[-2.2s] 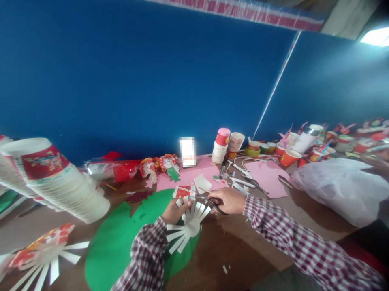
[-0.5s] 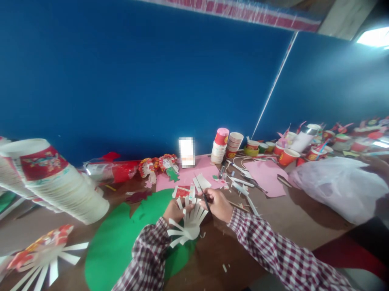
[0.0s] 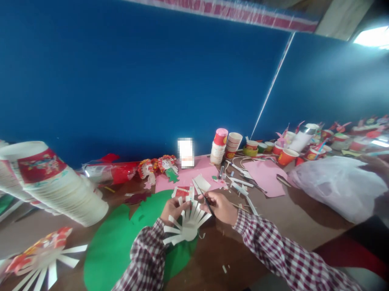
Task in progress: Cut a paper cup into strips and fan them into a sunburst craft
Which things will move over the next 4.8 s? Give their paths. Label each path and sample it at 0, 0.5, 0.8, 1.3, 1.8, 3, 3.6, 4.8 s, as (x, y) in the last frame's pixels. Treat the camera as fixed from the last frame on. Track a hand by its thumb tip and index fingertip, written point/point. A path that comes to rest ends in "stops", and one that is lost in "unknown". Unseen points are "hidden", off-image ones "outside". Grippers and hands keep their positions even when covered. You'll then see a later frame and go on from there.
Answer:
white paper cup cut into fanned strips: (189, 231) (187, 233) (187, 234) (186, 236) (186, 237) (186, 235) (184, 238) (184, 238)
black-handled scissors: (205, 199) (208, 204) (207, 205) (207, 207) (207, 207) (210, 207) (206, 208) (205, 208)
left hand: (190, 201)/(187, 206) (192, 205)/(191, 209) (193, 206)/(192, 211) (193, 207)/(190, 213) (194, 207)/(191, 214) (192, 204)/(190, 208) (195, 208)/(193, 211) (195, 209)/(194, 210)
right hand: (201, 207)/(200, 198) (208, 218)/(213, 210) (206, 217)/(210, 210) (207, 218)/(212, 212) (208, 220)/(208, 213) (210, 219)/(214, 212) (205, 221)/(211, 212) (206, 220)/(208, 212)

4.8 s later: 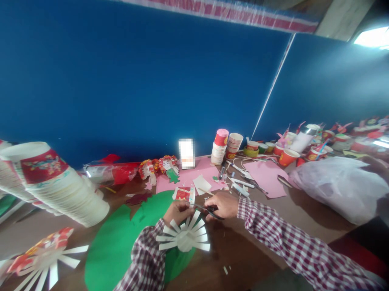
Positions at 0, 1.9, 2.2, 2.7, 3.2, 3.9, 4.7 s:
white paper cup cut into fanned strips: (185, 239) (189, 221) (193, 212) (190, 211) (186, 210) (187, 215) (187, 215)
black-handled scissors: (206, 209) (191, 193) (198, 188) (198, 188) (213, 188) (213, 199) (213, 199)
left hand: (196, 209)/(195, 210) (181, 192)/(190, 191) (176, 197)/(187, 188) (188, 201)/(189, 199) (188, 198)/(188, 199) (193, 204)/(192, 203) (192, 204)/(193, 203)
right hand: (207, 221)/(209, 213) (190, 201)/(186, 194) (200, 193)/(197, 188) (196, 194)/(194, 186) (207, 194)/(206, 186) (211, 209)/(208, 205) (210, 207)/(210, 206)

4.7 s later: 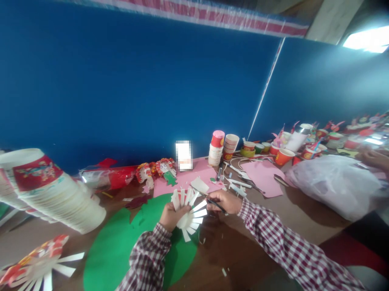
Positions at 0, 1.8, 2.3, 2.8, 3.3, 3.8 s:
white paper cup cut into fanned strips: (184, 217) (185, 223) (186, 224) (185, 225) stops
left hand: (190, 206)/(190, 206) (191, 206)/(192, 212) (192, 208)/(190, 216) (191, 205)/(191, 214) (192, 206)/(191, 217) (192, 207)/(188, 219)

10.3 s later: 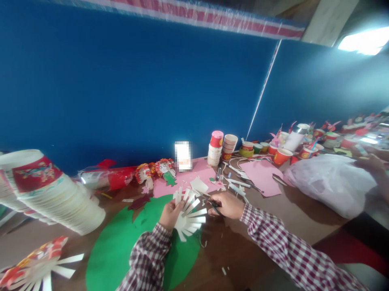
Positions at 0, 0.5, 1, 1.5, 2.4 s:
white paper cup cut into fanned strips: (181, 220) (181, 215) (181, 212) (178, 206) (173, 203)
black-handled scissors: (212, 202) (211, 198) (205, 188) (208, 193) (221, 188)
left hand: (186, 200)/(187, 201) (183, 199)/(183, 197) (188, 201)/(187, 200) (180, 198)/(177, 196) (177, 195)/(173, 192)
right hand: (209, 213)/(211, 207) (205, 205)/(206, 199) (197, 193)/(198, 186) (207, 201)/(211, 191) (224, 192)/(220, 184)

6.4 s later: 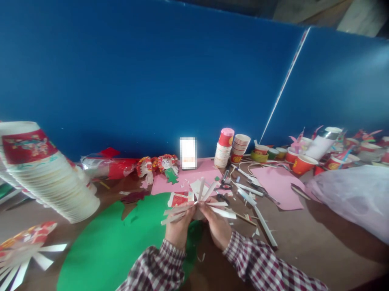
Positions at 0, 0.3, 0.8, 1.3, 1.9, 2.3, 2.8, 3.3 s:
white paper cup cut into fanned strips: (197, 209) (196, 210) (198, 206) (195, 202) (193, 202) (193, 202) (194, 202) (183, 197)
left hand: (196, 206)/(194, 204) (194, 205)/(193, 204) (194, 202)/(192, 201) (190, 202)/(187, 200) (188, 201)/(186, 200) (190, 202)/(186, 198) (188, 200)/(185, 202) (179, 196)/(176, 199)
right hand: (202, 201)/(198, 206) (202, 202)/(199, 207) (204, 198)/(199, 204) (201, 201)/(199, 208) (201, 200)/(197, 204) (203, 199)/(200, 205) (202, 199)/(197, 201) (225, 208)/(226, 206)

